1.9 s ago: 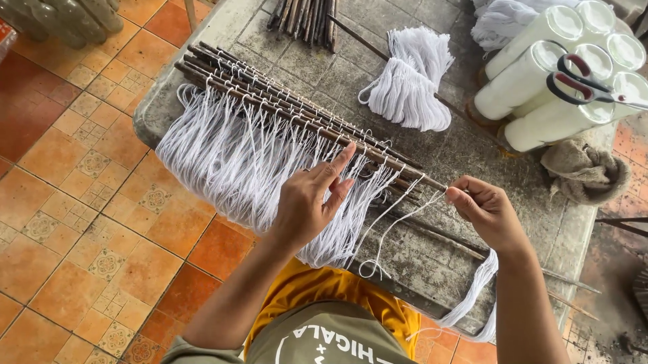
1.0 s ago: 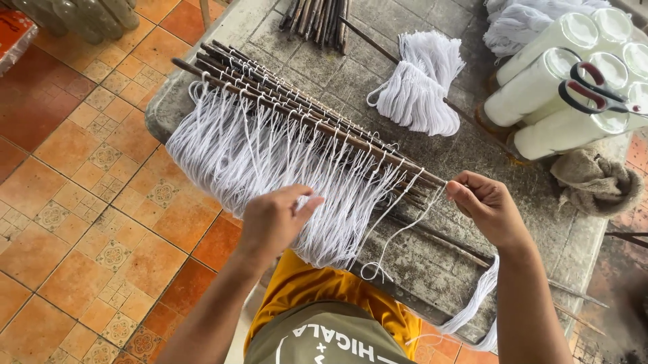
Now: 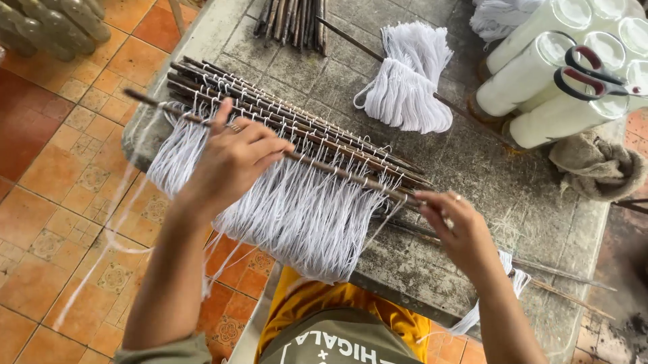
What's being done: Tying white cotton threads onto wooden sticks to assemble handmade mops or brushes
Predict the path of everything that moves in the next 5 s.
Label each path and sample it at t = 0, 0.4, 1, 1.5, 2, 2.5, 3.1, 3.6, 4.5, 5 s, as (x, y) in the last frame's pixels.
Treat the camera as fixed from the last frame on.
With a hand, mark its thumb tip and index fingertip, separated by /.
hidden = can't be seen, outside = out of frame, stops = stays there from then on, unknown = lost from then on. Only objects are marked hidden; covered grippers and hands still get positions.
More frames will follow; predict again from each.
wooden stick strung with white threads: (280, 152) (299, 133) (305, 137) (281, 124) stops
long wooden stick: (506, 259) (506, 259) (506, 259) (506, 259) (495, 257) (496, 240) (439, 136) outside outside (561, 152)
small bundle of white cotton threads: (474, 313) (474, 313) (474, 313) (474, 313) (474, 313) (559, 300) (597, 286) outside outside (610, 262)
left hand: (283, 160)/(289, 150) (307, 125)/(312, 118) (354, 150)/(348, 126) (402, 180)/(399, 153) (486, 254)/(487, 241) (509, 244)/(520, 241) (542, 294)/(558, 262) (462, 283)/(470, 291) (489, 235)/(494, 242) (445, 268)/(449, 244)
right hand: (425, 215)/(420, 201) (419, 174)/(418, 169) (423, 177)/(427, 163) (530, 244)/(535, 232) (573, 294)/(573, 285) (598, 303)/(618, 283) (570, 264)/(568, 248) outside outside outside/(636, 248)

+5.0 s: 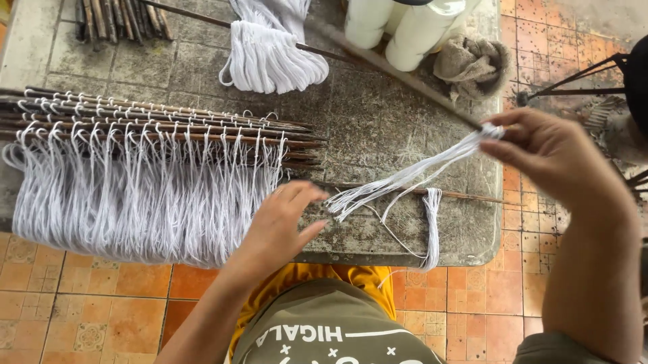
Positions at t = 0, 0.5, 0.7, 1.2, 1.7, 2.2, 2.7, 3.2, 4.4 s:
long wooden stick: (395, 73) (254, 92) (237, 93) (261, 91) (243, 89) (227, 96) (241, 101) (239, 104) (229, 118)
small bundle of white cotton threads: (413, 174) (396, 191) (387, 190) (390, 191) (366, 189) (364, 190) (362, 189) (368, 183) (362, 195)
left hand: (327, 225)/(328, 200) (392, 190)/(393, 180) (376, 183)/(385, 172) (387, 189)/(386, 182) (326, 162)/(327, 150) (308, 172)/(305, 163) (347, 175)/(347, 174) (361, 203)/(379, 198) (332, 178)/(347, 182)
right hand: (490, 155)/(482, 145) (403, 187)/(399, 180) (407, 189)/(402, 182) (395, 188)/(392, 178) (396, 189)/(397, 189) (401, 197)/(402, 196) (390, 197)/(388, 195) (384, 191)/(380, 189) (393, 207)/(394, 213)

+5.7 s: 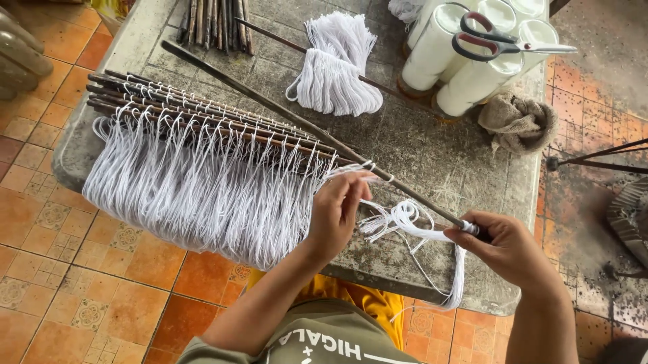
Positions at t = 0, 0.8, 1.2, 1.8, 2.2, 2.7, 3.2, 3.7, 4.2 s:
long wooden stick: (326, 138) (336, 163) (378, 167) (359, 164) (356, 173) (378, 174) (399, 133) (375, 114) (355, 116)
small bundle of white cotton threads: (403, 215) (392, 218) (391, 217) (398, 217) (399, 220) (396, 219) (400, 216) (410, 215) (430, 220)
left hand: (368, 188)/(374, 186) (257, 149)/(273, 156) (206, 136)/(209, 130) (392, 222)/(380, 205) (346, 182)/(350, 165) (262, 152)/(277, 177) (291, 187)/(306, 198) (342, 276)/(341, 266) (434, 225)/(433, 219)
right hand: (451, 241)/(443, 239) (463, 249)/(455, 249) (481, 250)/(474, 247) (471, 252)/(465, 251) (473, 256)/(464, 254) (491, 256)/(484, 253) (505, 246)/(492, 234) (474, 223)/(469, 219) (452, 224)/(449, 213)

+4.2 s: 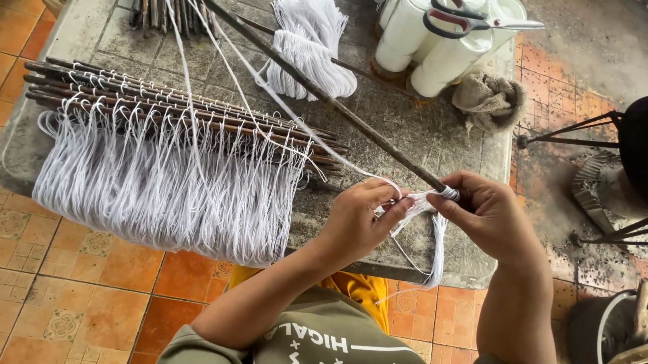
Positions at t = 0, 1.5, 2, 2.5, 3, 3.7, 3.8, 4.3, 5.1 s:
long wooden stick: (326, 98) (319, 101) (314, 103) (286, 116) (290, 128) (320, 146) (320, 146) (280, 109) (279, 123)
small bundle of white cotton threads: (407, 202) (393, 200) (383, 206) (359, 213) (340, 219) (332, 217) (331, 217) (309, 190) (314, 206)
left hand: (411, 206)/(410, 201) (373, 176)/(384, 166) (365, 179)/(367, 176) (342, 173)/(340, 164) (314, 175)/(309, 151) (209, 142)/(221, 109) (209, 143)/(227, 120) (377, 213)/(376, 184) (253, 139)/(276, 143)
right hand: (430, 204)/(426, 194) (429, 201)/(431, 204) (429, 203)/(430, 205) (416, 207)/(414, 206) (417, 210)/(413, 207) (437, 222)/(434, 215) (437, 221)/(436, 219) (412, 208)/(407, 202) (412, 215)/(409, 211)

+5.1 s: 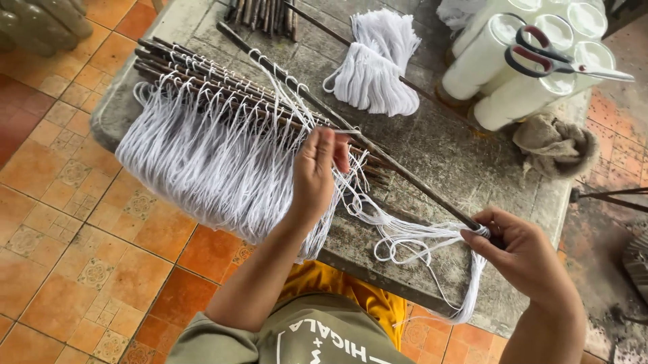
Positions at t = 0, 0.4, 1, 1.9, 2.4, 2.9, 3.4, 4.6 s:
long wooden stick: (349, 128) (348, 126) (358, 117) (367, 118) (338, 121) (347, 126) (356, 118) (361, 114)
small bundle of white cotton threads: (370, 212) (368, 205) (356, 173) (353, 170) (357, 170) (356, 190) (351, 169) (349, 167)
left hand: (330, 138)/(349, 146) (301, 125)/(302, 114) (430, 207)/(429, 210) (446, 226)/(445, 219) (413, 205)/(418, 206) (314, 130)/(320, 128) (434, 216)/(437, 210) (421, 214)/(420, 212)
right hand: (465, 243)/(462, 238) (463, 238)/(460, 233) (462, 234)/(461, 229) (454, 227)/(452, 222) (449, 237)/(448, 227) (452, 240)/(448, 233) (454, 229)/(451, 224) (454, 227)/(451, 220)

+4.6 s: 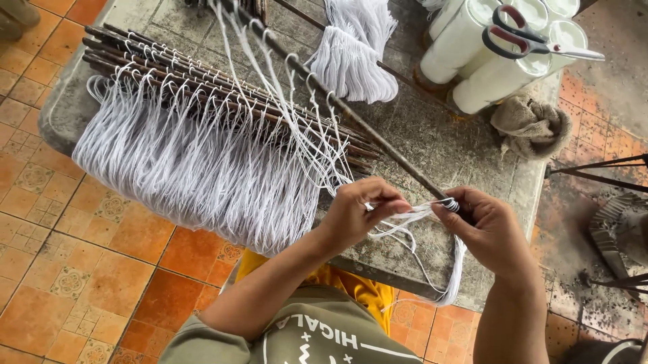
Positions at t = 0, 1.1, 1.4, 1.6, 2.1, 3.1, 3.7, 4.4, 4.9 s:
long wooden stick: (336, 103) (353, 103) (318, 105) (315, 106) (320, 106) (291, 106) (295, 108) (311, 102) (331, 93)
small bundle of white cotton threads: (326, 160) (329, 174) (314, 156) (311, 155) (313, 154) (305, 156) (309, 156) (303, 147) (307, 149)
left hand: (403, 206)/(401, 203) (314, 141)/(308, 130) (407, 199)/(409, 194) (394, 184)/(397, 187) (400, 201)/(400, 193) (368, 178)/(372, 180) (371, 186)/(383, 193) (341, 160)/(345, 144) (371, 188)/(370, 173)
right hand: (436, 216)/(432, 209) (446, 218)/(442, 208) (431, 217)/(428, 210) (428, 218)/(425, 210) (428, 217)/(424, 207) (410, 219)/(411, 220) (417, 221)/(420, 223) (423, 213)/(424, 215) (433, 208)/(432, 196)

